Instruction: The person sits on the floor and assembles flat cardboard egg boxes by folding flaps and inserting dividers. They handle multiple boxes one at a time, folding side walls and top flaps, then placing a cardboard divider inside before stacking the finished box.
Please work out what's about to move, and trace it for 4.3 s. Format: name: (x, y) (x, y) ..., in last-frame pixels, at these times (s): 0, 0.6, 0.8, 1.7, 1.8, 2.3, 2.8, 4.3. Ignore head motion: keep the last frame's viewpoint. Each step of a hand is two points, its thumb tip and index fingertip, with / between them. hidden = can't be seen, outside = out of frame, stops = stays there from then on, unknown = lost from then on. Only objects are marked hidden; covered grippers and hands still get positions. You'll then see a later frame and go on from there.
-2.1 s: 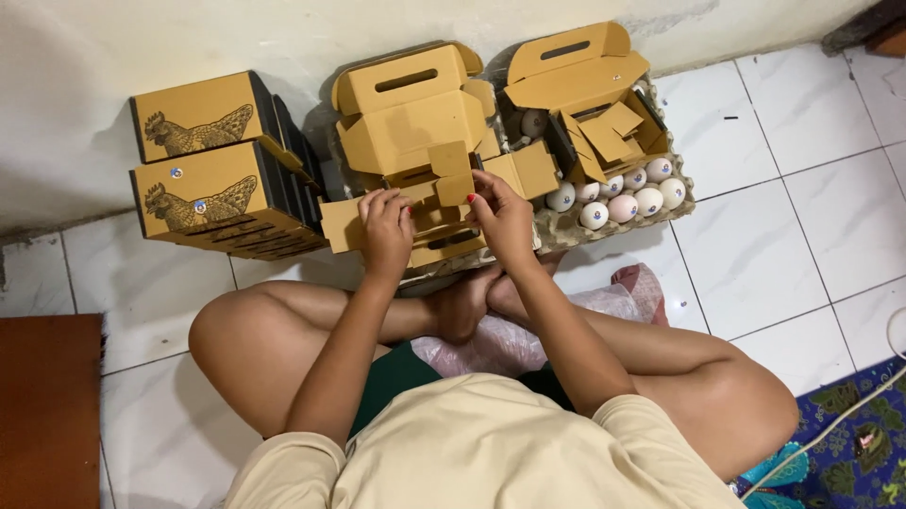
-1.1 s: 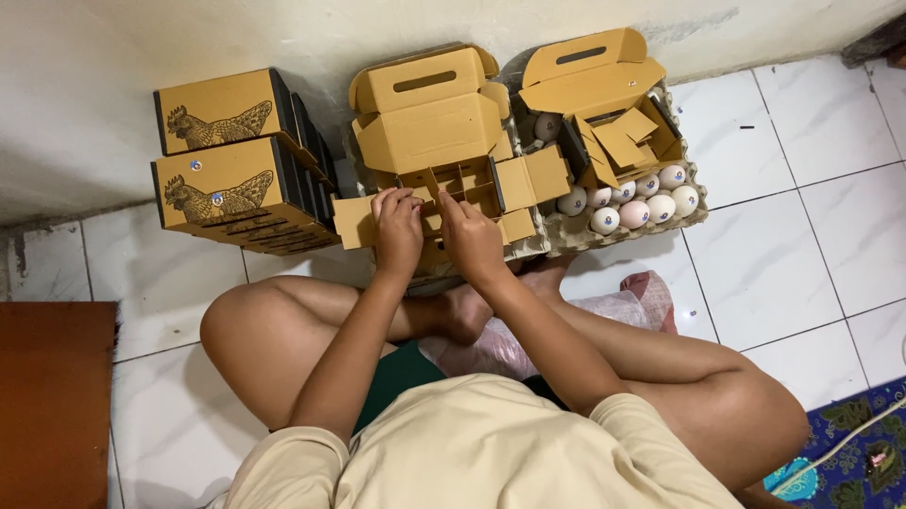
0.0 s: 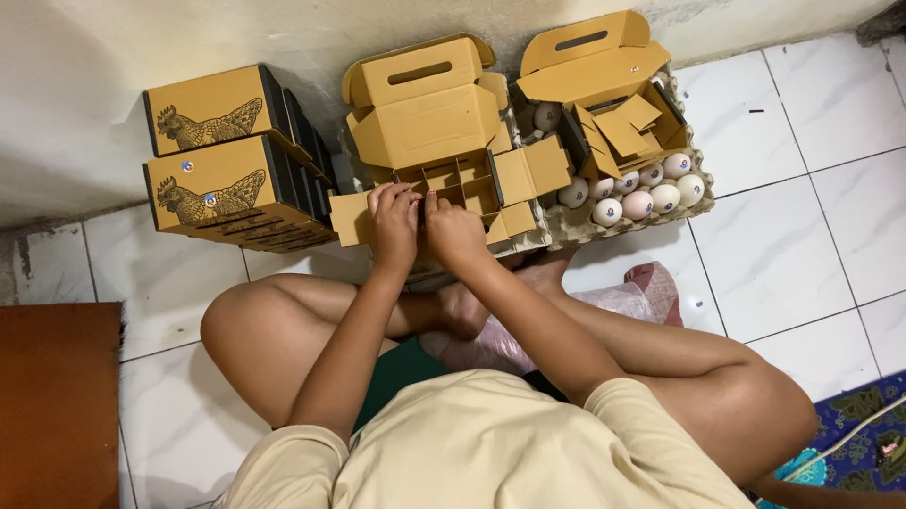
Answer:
left hand: (417, 203)/(419, 200) (414, 204)/(418, 201) (414, 204)/(417, 202) (430, 204)/(434, 182) (428, 203)/(428, 179) (428, 203)/(428, 181) (428, 204)/(428, 183) (438, 202)/(427, 184)
right hand: (438, 216)/(433, 192) (454, 204)/(457, 181) (462, 196)/(458, 188) (464, 201)/(459, 189) (463, 201)/(459, 190) (465, 202)/(459, 189) (465, 200)/(457, 185) (460, 211)/(458, 187)

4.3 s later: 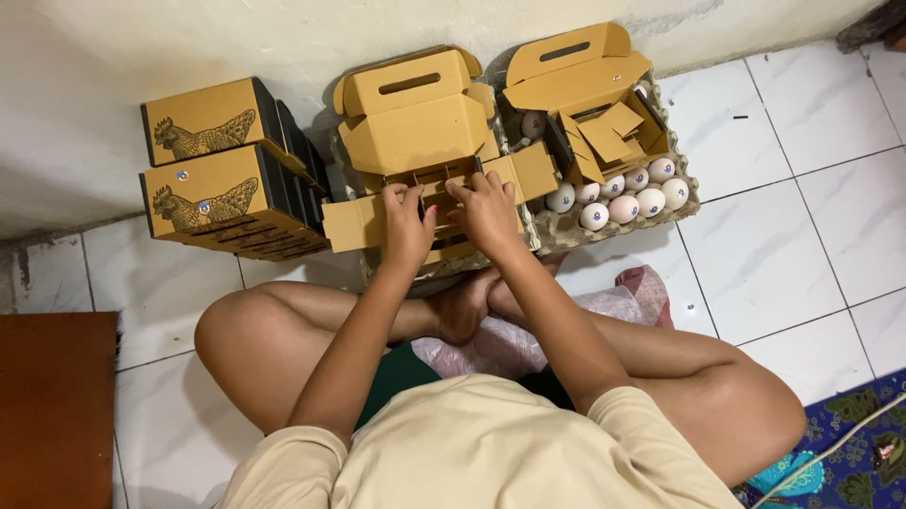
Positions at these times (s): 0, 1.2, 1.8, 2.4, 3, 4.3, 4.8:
brown cardboard egg box with hen print: (425, 175) (427, 167) (428, 174) (430, 174) (432, 193) stops
left hand: (431, 206)/(421, 189) (482, 219)/(455, 174) (482, 222)/(455, 175) (480, 224)/(457, 176) (476, 228)/(455, 189) (484, 203)/(460, 238) (382, 201)/(374, 209)
right hand: (454, 215)/(451, 191) (511, 165)/(501, 145) (496, 149)/(491, 139) (485, 179)/(485, 160) (479, 191)/(485, 180) (488, 206)/(485, 196) (487, 206)/(485, 199)

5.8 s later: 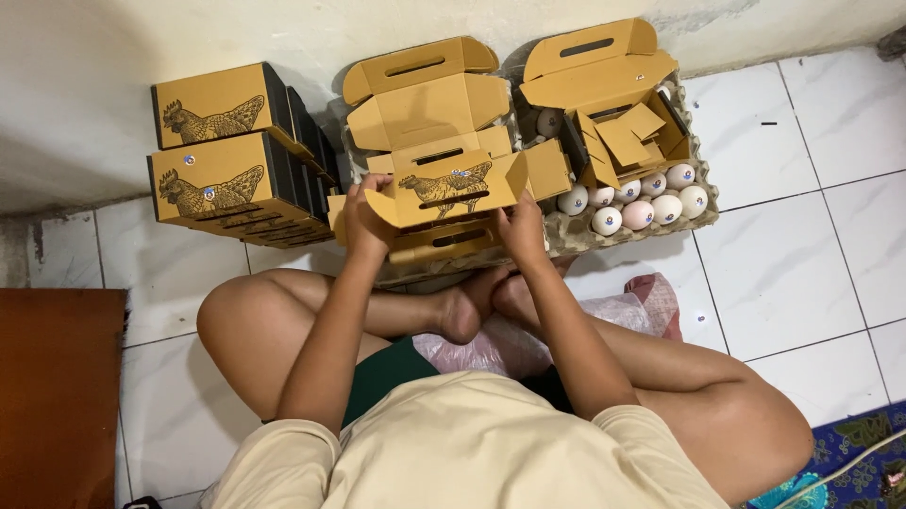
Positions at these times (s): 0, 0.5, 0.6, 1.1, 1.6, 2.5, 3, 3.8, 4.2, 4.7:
right hand: (501, 210)/(497, 194) (491, 202)/(495, 181) (488, 202)/(493, 178) (488, 201)/(493, 176) (488, 201)/(492, 176) (488, 191)/(490, 182) stops

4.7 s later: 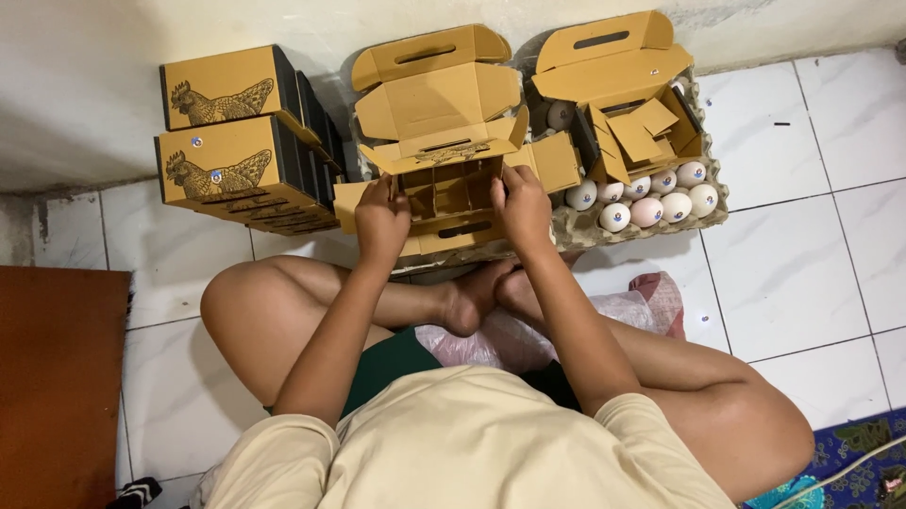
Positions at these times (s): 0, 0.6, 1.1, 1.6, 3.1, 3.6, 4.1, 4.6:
brown cardboard egg box with hen print: (446, 180) (446, 179) (443, 177) (445, 177) (452, 203) (447, 173) (440, 152) (441, 159)
left hand: (396, 197)/(389, 174) (402, 199)/(393, 175) (403, 199)/(392, 174) (405, 202)/(396, 179) (421, 231)/(416, 191) (401, 167)/(401, 152) (423, 167)/(410, 151) (422, 172)/(413, 154)
right hand: (498, 183)/(499, 173) (496, 185)/(498, 170) (424, 198)/(432, 177) (435, 192)/(436, 186) (496, 210)/(493, 187) (489, 167)/(487, 149) (481, 148)/(490, 152) (432, 191)/(435, 161)

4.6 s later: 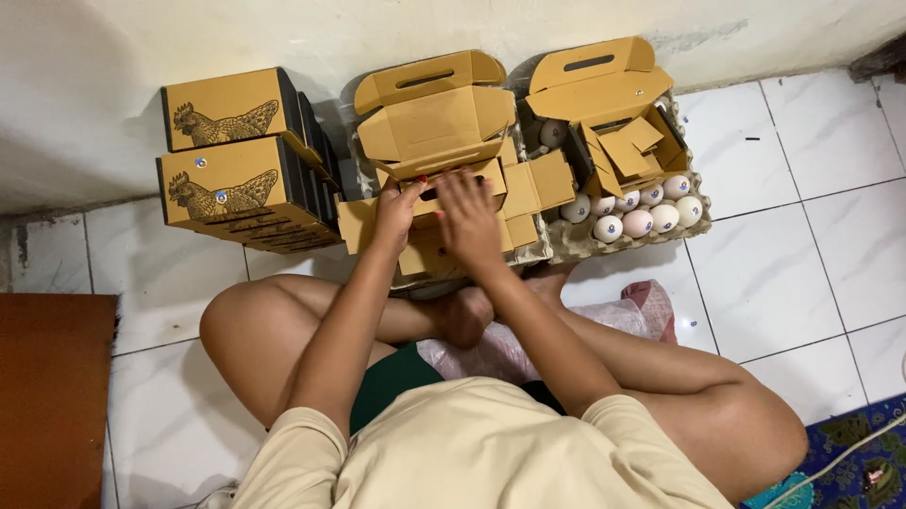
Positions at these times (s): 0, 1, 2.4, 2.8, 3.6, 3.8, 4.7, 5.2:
left hand: (422, 189)/(412, 172) (427, 185)/(407, 167) (425, 178)/(399, 165) (418, 181)/(384, 182) (422, 203)/(399, 209) (421, 208)/(400, 209) (406, 209)/(401, 213) (412, 209)/(408, 220)
right hand: (435, 209)/(437, 179) (484, 191)/(511, 130) (486, 179)/(507, 142) (486, 178)/(506, 142) (484, 181)/(503, 144) (485, 179)/(504, 143) stops

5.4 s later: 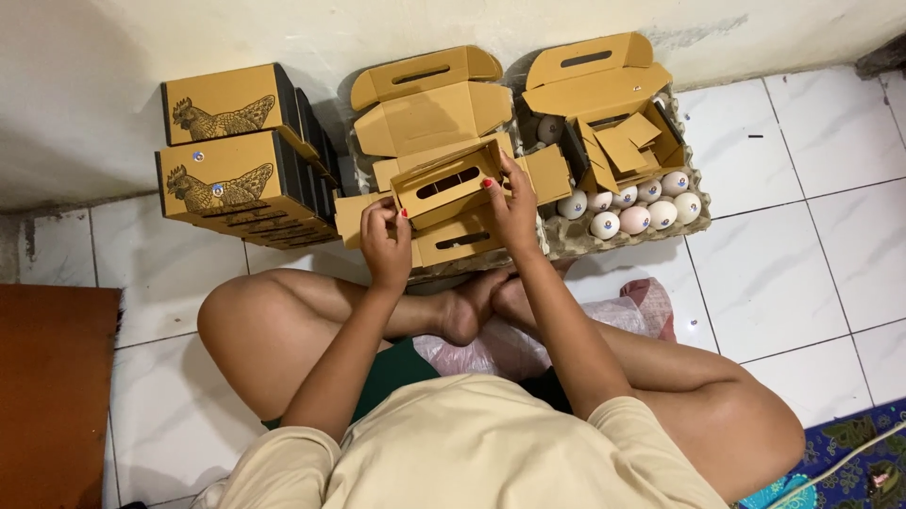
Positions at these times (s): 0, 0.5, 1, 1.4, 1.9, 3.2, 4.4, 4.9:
brown cardboard egg box with hen print: (446, 182) (447, 182) (446, 181) (447, 181) (447, 186) (444, 188) (215, 95) (208, 99)
left hand: (399, 210)/(395, 217) (405, 211)/(395, 215) (407, 212)/(399, 218) (405, 213)/(397, 217) (409, 207)/(403, 179) (409, 208)/(396, 176) (175, 97)/(123, 84) (230, 112)/(174, 89)
right hand: (486, 177)/(501, 147) (483, 178)/(500, 148) (485, 177)/(501, 147) (483, 178)/(499, 148) (483, 179)/(491, 127) (470, 193)/(464, 161) (479, 253)/(473, 219) (483, 251)/(475, 224)

